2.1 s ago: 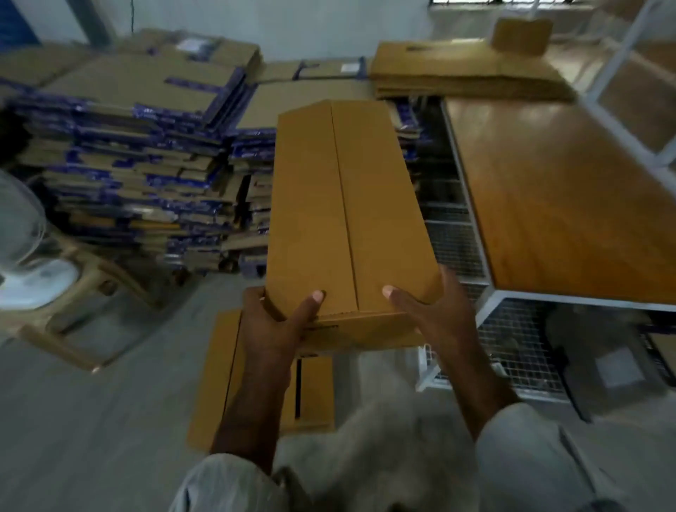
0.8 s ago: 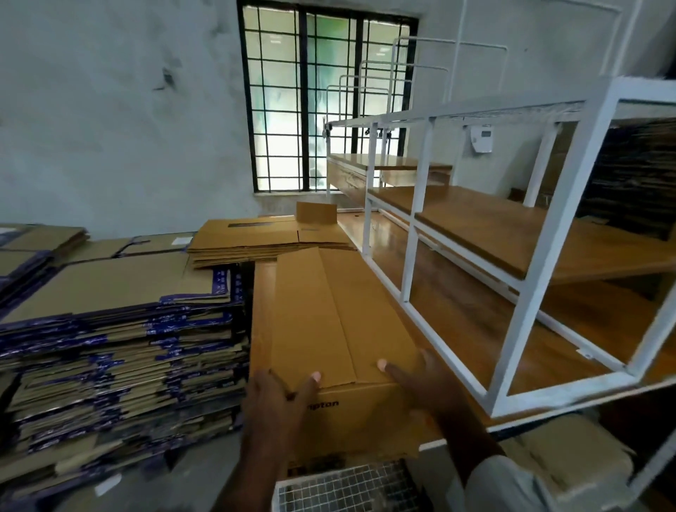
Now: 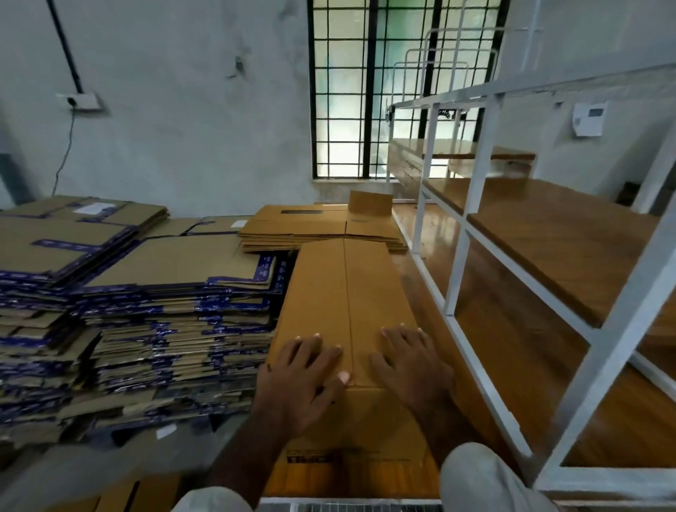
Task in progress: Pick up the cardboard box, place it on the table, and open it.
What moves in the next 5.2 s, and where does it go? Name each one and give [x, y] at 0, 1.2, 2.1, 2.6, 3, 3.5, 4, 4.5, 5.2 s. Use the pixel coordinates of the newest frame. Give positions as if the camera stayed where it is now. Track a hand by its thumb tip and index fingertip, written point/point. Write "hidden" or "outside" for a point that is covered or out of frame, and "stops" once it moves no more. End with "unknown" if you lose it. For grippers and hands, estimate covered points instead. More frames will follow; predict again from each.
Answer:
brown Crompton cardboard box: [346, 343] [303, 352] [330, 361] [354, 376] [361, 370] [357, 361] [347, 350] [343, 355] [326, 361]
left hand: [345, 376]/[339, 340] [265, 422]/[246, 377] [299, 448]/[284, 422] [323, 493]/[369, 509] [297, 435]/[298, 456] [348, 386]/[339, 361] [355, 394]/[337, 364] [361, 415]/[338, 356] [354, 411]/[357, 374]
right hand: [370, 353]/[380, 327] [291, 368]/[322, 323] [377, 443]/[401, 406] [361, 450]/[358, 407] [356, 428]/[354, 389] [363, 408]/[360, 391] [354, 349]/[358, 339] [358, 348]/[353, 358] [382, 428]/[387, 421]

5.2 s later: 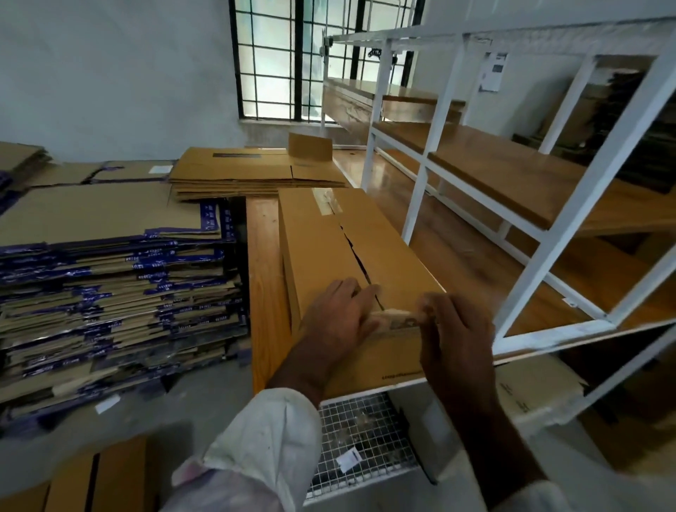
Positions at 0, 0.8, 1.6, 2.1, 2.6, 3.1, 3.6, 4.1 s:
brown Crompton cardboard box: [357, 277] [359, 282] [366, 281] [367, 279] [349, 286] [311, 291] [275, 295] [274, 291]
left hand: [385, 313]/[375, 287] [379, 321]/[383, 291] [376, 315]/[380, 290] [359, 281]/[337, 270] [331, 273]/[293, 263] [311, 318]/[277, 260] [218, 340]/[218, 264] [280, 302]/[250, 280]
right hand: [428, 313]/[424, 310] [421, 387]/[421, 383] [401, 321]/[409, 307] [387, 277]/[400, 261] [361, 309]/[364, 288] [315, 300]/[316, 310] [307, 260]/[315, 270] [259, 238]/[265, 221]

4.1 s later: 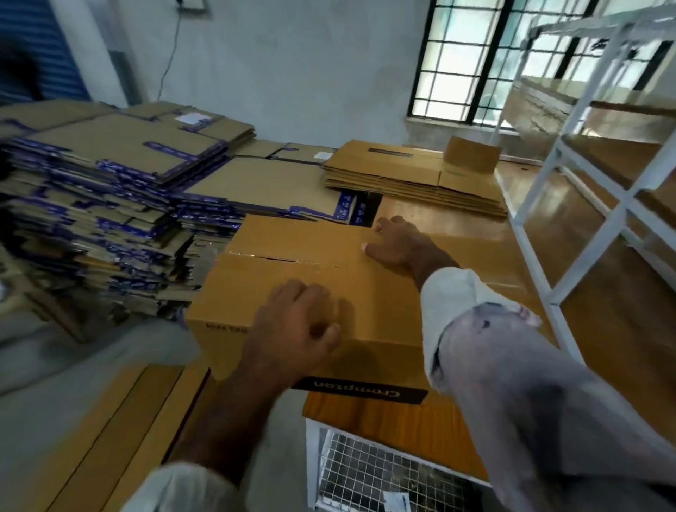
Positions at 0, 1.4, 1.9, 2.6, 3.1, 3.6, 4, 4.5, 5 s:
brown Crompton cardboard box: [354, 306] [449, 344] [434, 318] [434, 303] [432, 316] [440, 325] [445, 325] [455, 341] [451, 331]
left hand: [344, 326]/[329, 289] [418, 313]/[424, 293] [436, 341]/[430, 313] [432, 314]/[426, 297] [430, 331]/[423, 316] [458, 374]/[424, 316] [461, 387]/[421, 310] [441, 372]/[440, 319] [441, 373]/[449, 343]
right hand: [362, 245]/[376, 229] [490, 358]/[499, 345] [463, 333]/[458, 311] [452, 311]/[448, 291] [443, 324]/[441, 311] [444, 314]/[442, 303] [448, 310]/[444, 299] [479, 384]/[470, 372] [462, 472]/[456, 457]

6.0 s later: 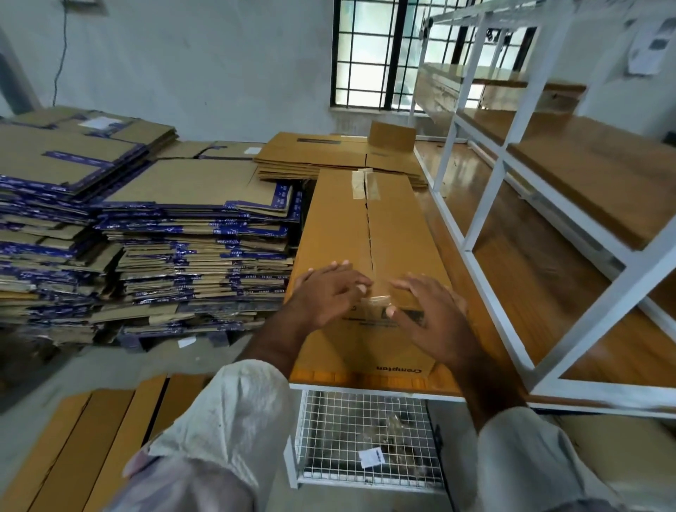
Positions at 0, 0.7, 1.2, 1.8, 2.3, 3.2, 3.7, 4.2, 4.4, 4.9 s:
brown Crompton cardboard box: [370, 269] [368, 261] [364, 268] [362, 269] [357, 263] [397, 262] [400, 260] [367, 256] [363, 262] [363, 256]
left hand: [362, 285]/[373, 279] [374, 321]/[367, 281] [370, 325]/[366, 280] [369, 321]/[365, 281] [356, 309]/[364, 277] [387, 276]/[377, 256] [382, 258]/[378, 249] [266, 197]/[271, 193] [247, 255]/[241, 248] [300, 206]/[298, 214]
right hand: [391, 306]/[392, 280] [378, 333]/[393, 277] [387, 331]/[384, 342] [382, 343]/[398, 337] [377, 271]/[386, 264] [470, 247]/[496, 241] [417, 255]/[424, 235] [365, 262]/[375, 253] [368, 266]/[379, 258] [367, 248]/[385, 213]

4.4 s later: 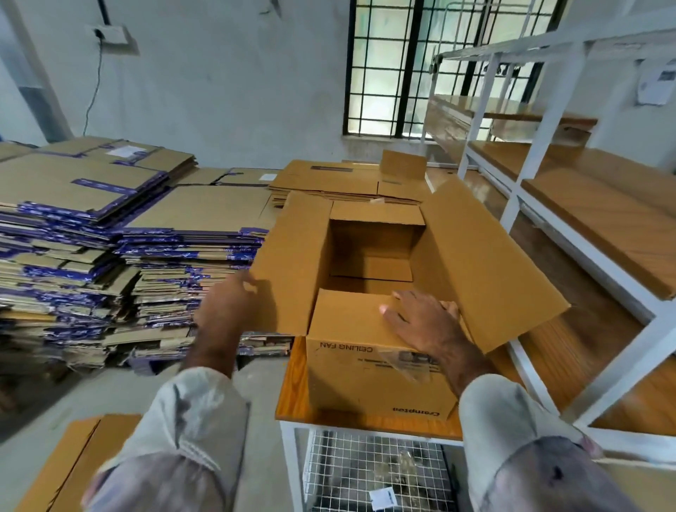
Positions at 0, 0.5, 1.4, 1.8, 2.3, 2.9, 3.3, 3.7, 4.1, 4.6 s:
brown Crompton cardboard box: [378, 301] [380, 298] [368, 300] [359, 300] [338, 306] [350, 290] [357, 286] [356, 288] [353, 286] [347, 285]
left hand: [263, 292]/[258, 285] [318, 248]/[315, 253] [401, 358]/[388, 349] [378, 363]/[356, 351] [294, 304]/[285, 310] [414, 343]/[371, 329] [372, 309]/[340, 331] [372, 310]/[332, 330] [367, 305]/[325, 329] [355, 303]/[313, 326]
right hand: [383, 304]/[394, 295] [383, 291]/[402, 254] [425, 372]/[429, 356] [407, 320]/[427, 310] [365, 334]/[363, 330] [412, 282]/[407, 278] [402, 274]/[409, 257] [433, 249]/[446, 220] [442, 232]/[446, 229] [433, 242]/[437, 234]

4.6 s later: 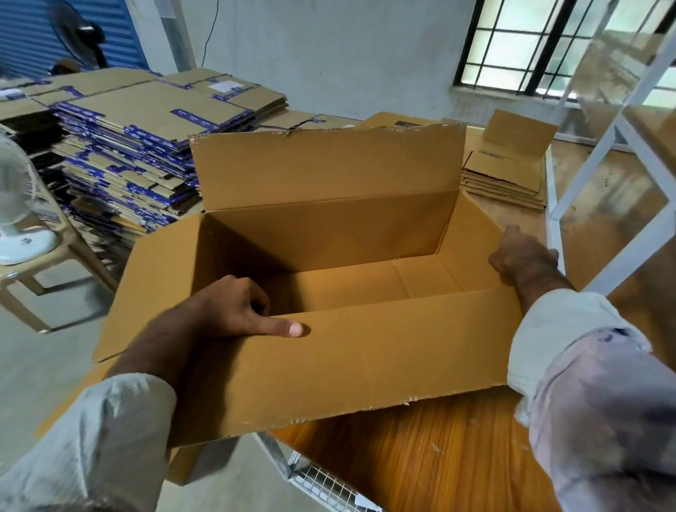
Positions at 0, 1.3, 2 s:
brown Crompton cardboard box: [338, 285] [269, 312] [353, 281]
left hand: [296, 325]/[267, 327] [158, 256]/[193, 263] [217, 236]/[200, 214]
right hand: [495, 253]/[507, 243] [319, 341]/[351, 318] [493, 307]/[552, 284]

